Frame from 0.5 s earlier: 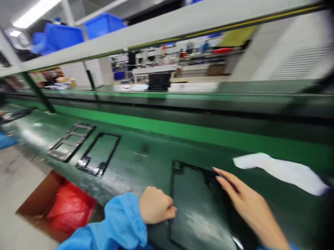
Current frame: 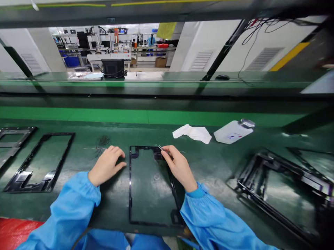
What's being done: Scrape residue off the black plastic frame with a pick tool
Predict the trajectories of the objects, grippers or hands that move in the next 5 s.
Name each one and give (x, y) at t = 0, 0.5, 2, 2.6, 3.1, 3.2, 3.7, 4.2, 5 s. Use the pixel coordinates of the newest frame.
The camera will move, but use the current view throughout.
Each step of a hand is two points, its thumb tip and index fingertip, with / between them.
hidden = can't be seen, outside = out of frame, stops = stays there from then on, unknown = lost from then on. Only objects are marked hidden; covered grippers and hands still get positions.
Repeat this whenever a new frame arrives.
black plastic frame: (153, 185) (152, 184) (152, 184) (155, 186) (159, 188) (159, 188) (153, 183) stops
thin metal pick tool: (165, 151) (160, 153) (145, 151) (173, 148) (176, 145) (177, 145) (180, 142) stops
left hand: (127, 163)/(125, 160) (133, 178)/(132, 142) (135, 179)/(131, 141) (135, 175)/(130, 140) (133, 167)/(128, 138) (132, 164)/(127, 138) (128, 155)/(127, 139) stops
right hand: (163, 151)/(162, 151) (159, 153)/(154, 150) (145, 151)/(143, 152) (172, 149)/(171, 151) (166, 146)/(164, 145) (166, 147)/(164, 145) (167, 146)/(166, 141) stops

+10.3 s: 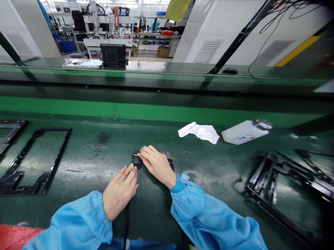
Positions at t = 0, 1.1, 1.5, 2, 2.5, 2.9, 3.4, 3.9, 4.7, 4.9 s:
thin metal pick tool: (137, 154) (139, 154) (139, 155) (138, 155) (138, 159) (143, 161) (139, 158) stops
left hand: (136, 181)/(139, 172) (136, 181)/(139, 172) (135, 180)/(139, 171) (135, 173)/(134, 152) (134, 176)/(131, 144) (134, 176)/(133, 144) (135, 176)/(131, 143) (135, 177)/(131, 144) (135, 177)/(133, 145) (135, 172)/(135, 146)
right hand: (141, 156)/(140, 159) (142, 155)/(141, 157) (141, 157)/(140, 158) (141, 156)/(140, 159) (142, 158)/(140, 161) (145, 161)/(144, 163) (142, 159)/(140, 159) stops

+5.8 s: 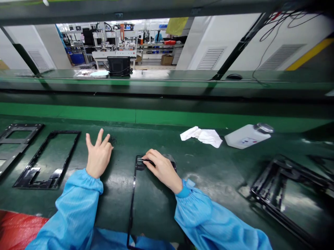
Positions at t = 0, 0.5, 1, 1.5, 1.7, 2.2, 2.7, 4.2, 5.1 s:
left hand: (114, 148)/(117, 147) (139, 177)/(139, 151) stops
right hand: (146, 160)/(143, 161) (145, 159)/(142, 161) (143, 162)/(142, 165) (143, 161)/(142, 165) (143, 161)/(142, 165) (144, 162)/(142, 165) (143, 163)/(142, 164) (145, 165)/(144, 168) (145, 163)/(142, 162)

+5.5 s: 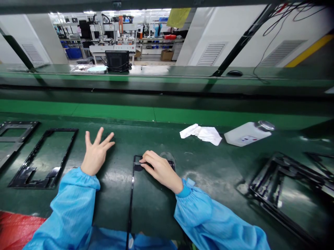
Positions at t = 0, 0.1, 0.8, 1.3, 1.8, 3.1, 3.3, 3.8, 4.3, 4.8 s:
left hand: (110, 147)/(117, 144) (124, 161)/(130, 149) (136, 180)/(140, 154) stops

